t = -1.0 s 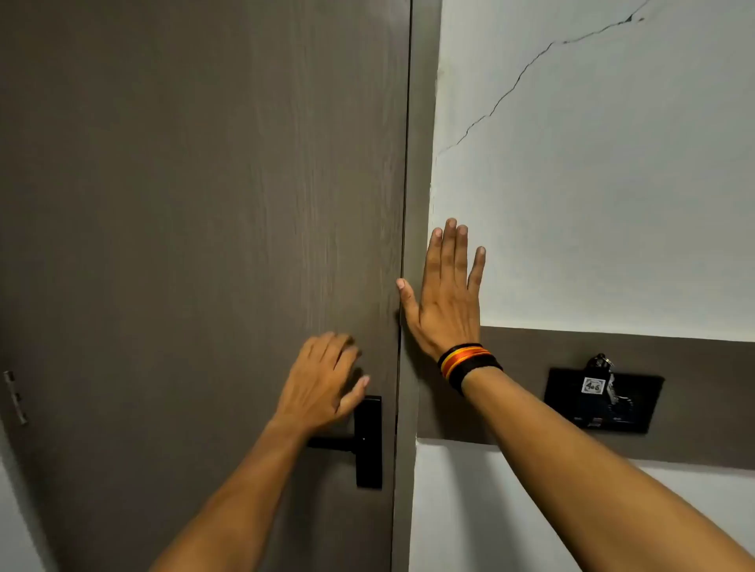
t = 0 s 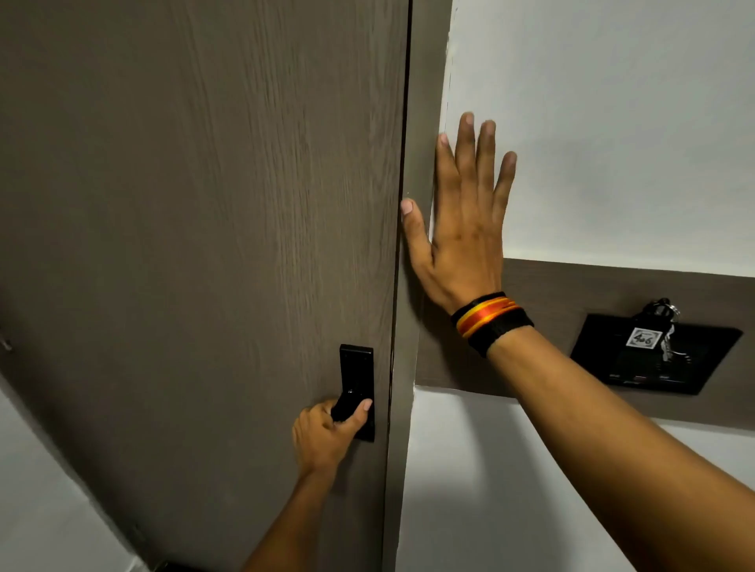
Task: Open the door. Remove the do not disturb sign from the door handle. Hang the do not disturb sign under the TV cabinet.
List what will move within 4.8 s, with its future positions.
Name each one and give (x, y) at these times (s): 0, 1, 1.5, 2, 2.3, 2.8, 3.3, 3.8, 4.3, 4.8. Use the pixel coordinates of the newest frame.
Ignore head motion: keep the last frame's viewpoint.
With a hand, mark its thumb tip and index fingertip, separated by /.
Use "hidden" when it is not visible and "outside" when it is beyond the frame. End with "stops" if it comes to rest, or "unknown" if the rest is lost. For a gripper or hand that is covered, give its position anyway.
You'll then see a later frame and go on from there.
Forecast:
brown wooden door with black handle: (224, 271) (32, 378) outside outside (77, 353) (176, 301) (214, 298) (225, 296) (221, 297) (355, 566)
white do not disturb sign: hidden (226, 554) outside (197, 532) (351, 490) (424, 447) (473, 452) (451, 412) (419, 417) (414, 443)
left hand: (367, 403)/(346, 429) outside unknown
right hand: (412, 193)/(452, 138) outside outside (179, 500)/(199, 497) (275, 420)/(292, 419) (395, 370)/(443, 362) (496, 387)/(482, 383) (432, 362)/(442, 347) (408, 343)/(424, 349) (396, 338)/(410, 344)

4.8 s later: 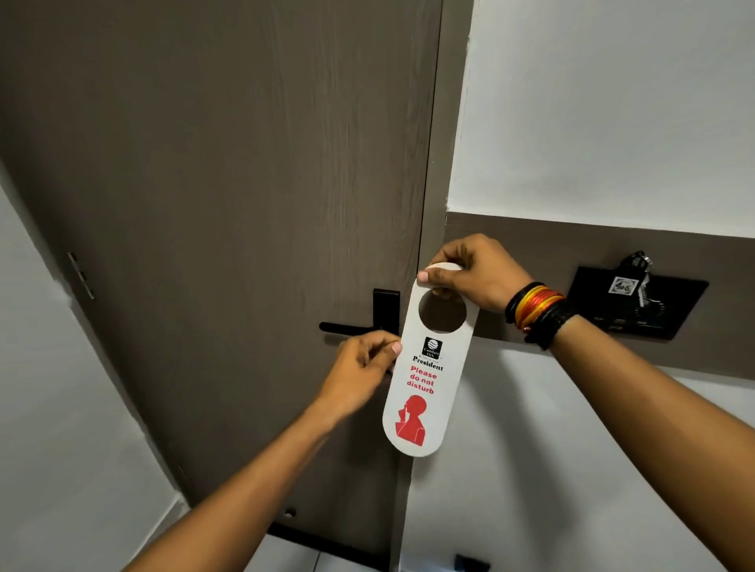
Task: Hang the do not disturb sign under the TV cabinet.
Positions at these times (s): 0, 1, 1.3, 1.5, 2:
white do not disturb sign: (429, 360) outside outside outside outside
left hand: (397, 347)/(404, 352) outside outside outside outside
right hand: (419, 276)/(429, 283) outside outside outside outside

